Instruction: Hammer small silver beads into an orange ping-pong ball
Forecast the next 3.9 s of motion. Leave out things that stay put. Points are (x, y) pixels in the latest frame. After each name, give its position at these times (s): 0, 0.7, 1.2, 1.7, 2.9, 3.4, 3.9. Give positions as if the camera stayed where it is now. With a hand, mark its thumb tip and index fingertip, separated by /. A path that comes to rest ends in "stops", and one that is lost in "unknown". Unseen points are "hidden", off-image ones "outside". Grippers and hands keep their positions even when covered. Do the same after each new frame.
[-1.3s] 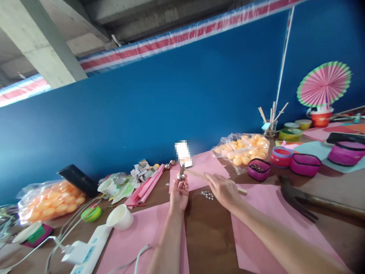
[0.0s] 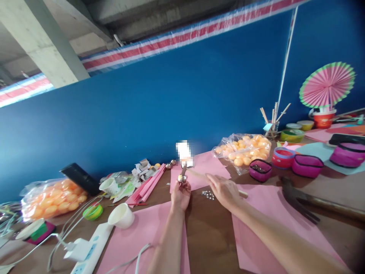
small hammer with light wooden handle: (209, 180) (209, 179) (209, 179) (215, 176) (222, 178) stops
right hand: (212, 181)/(207, 175) (211, 181)/(207, 175) (212, 181)/(208, 174) (214, 178)/(210, 172) (221, 178)/(218, 175) stops

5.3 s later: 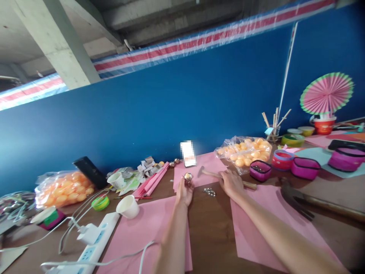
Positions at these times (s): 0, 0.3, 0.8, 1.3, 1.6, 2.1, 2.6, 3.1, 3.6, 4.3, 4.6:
small hammer with light wooden handle: (224, 178) (224, 178) (224, 178) (224, 178) (223, 177) (224, 178) (225, 177) (230, 177) stops
right hand: (220, 178)/(220, 174) (219, 177)/(218, 175) (218, 178)/(217, 175) (218, 179)/(217, 175) (218, 178)/(217, 175) (218, 178)/(217, 175) (222, 175)/(218, 172) (227, 175)/(222, 173) (221, 174)/(215, 169) (211, 183)/(208, 184) (207, 191)/(207, 189)

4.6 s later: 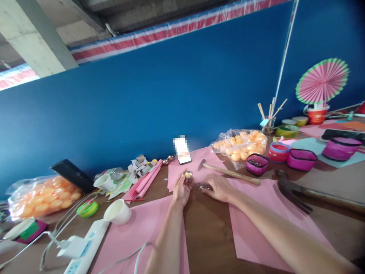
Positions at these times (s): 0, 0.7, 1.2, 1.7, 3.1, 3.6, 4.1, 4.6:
silver-studded orange ping-pong ball: (188, 176) (190, 176) (190, 176) (190, 176) (190, 177) (190, 176) (191, 176) (196, 176)
left hand: (185, 174)/(186, 169) (186, 174)/(187, 170) (187, 174)/(188, 169) (187, 174)/(188, 169) (187, 174)/(189, 170) (188, 174)/(189, 169) (188, 175)/(189, 169) (194, 177)/(193, 169)
right hand: (203, 189)/(203, 186) (206, 186)/(204, 187) (206, 187)/(203, 188) (203, 191)/(202, 193) (206, 184)/(206, 186) (205, 180)/(205, 183) (206, 177)/(205, 178) (206, 174)/(205, 175)

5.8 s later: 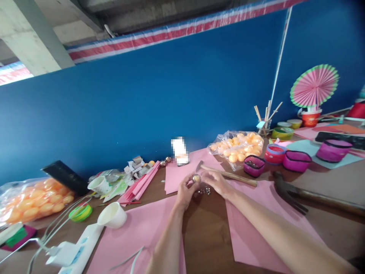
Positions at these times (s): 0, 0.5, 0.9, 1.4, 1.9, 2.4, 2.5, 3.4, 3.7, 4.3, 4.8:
left hand: (200, 184)/(195, 172) (202, 185)/(198, 174) (202, 185)/(198, 174) (202, 186)/(198, 175) (202, 186)/(198, 175) (201, 186)/(199, 176) (201, 187)/(199, 176) (200, 187)/(199, 176) (202, 187)/(200, 175) (198, 180)/(198, 176) (187, 176)/(189, 171)
right hand: (203, 177)/(201, 181) (202, 179)/(201, 181) (202, 179)/(200, 182) (202, 180)/(200, 182) (201, 181)/(199, 182) (201, 181)/(202, 182) (201, 181)/(202, 181) (200, 181)/(200, 179) (201, 180)/(200, 178) (202, 178)/(201, 178) (216, 174)/(214, 170)

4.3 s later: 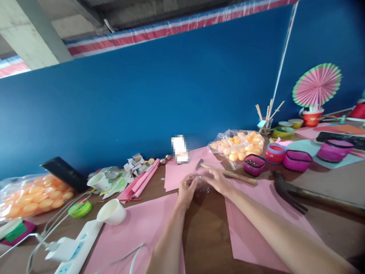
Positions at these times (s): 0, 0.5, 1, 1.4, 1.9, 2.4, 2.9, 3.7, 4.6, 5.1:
silver-studded orange ping-pong ball: (197, 180) (190, 175) (186, 174) (183, 175) (181, 174) (182, 174) (185, 174) (188, 176) (193, 176) (195, 177)
small hammer with light wooden handle: (226, 174) (226, 173) (220, 170) (212, 175) (211, 173) (213, 173) (229, 171) stops
left hand: (197, 178)/(198, 174) (187, 174)/(188, 170) (183, 173)/(183, 169) (180, 172)/(182, 170) (178, 172)/(179, 169) (179, 172)/(180, 170) (181, 173)/(183, 172) (183, 173)/(185, 171) (194, 177)/(191, 170) (197, 180)/(193, 170)
right hand: (202, 176)/(201, 176) (215, 172)/(213, 168) (214, 167)/(209, 163) (207, 174)/(200, 168) (208, 174)/(201, 167) (209, 172)/(204, 166) (221, 167)/(217, 165) (205, 184)/(205, 185) (204, 174)/(205, 179) (204, 174)/(203, 174)

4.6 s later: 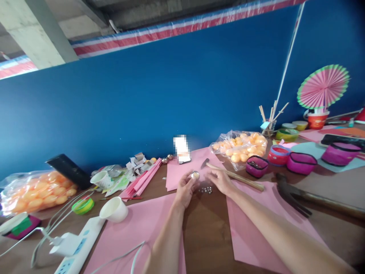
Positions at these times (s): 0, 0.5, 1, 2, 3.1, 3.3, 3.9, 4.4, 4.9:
left hand: (195, 177)/(193, 170) (199, 180)/(195, 170) (203, 183)/(199, 172) stops

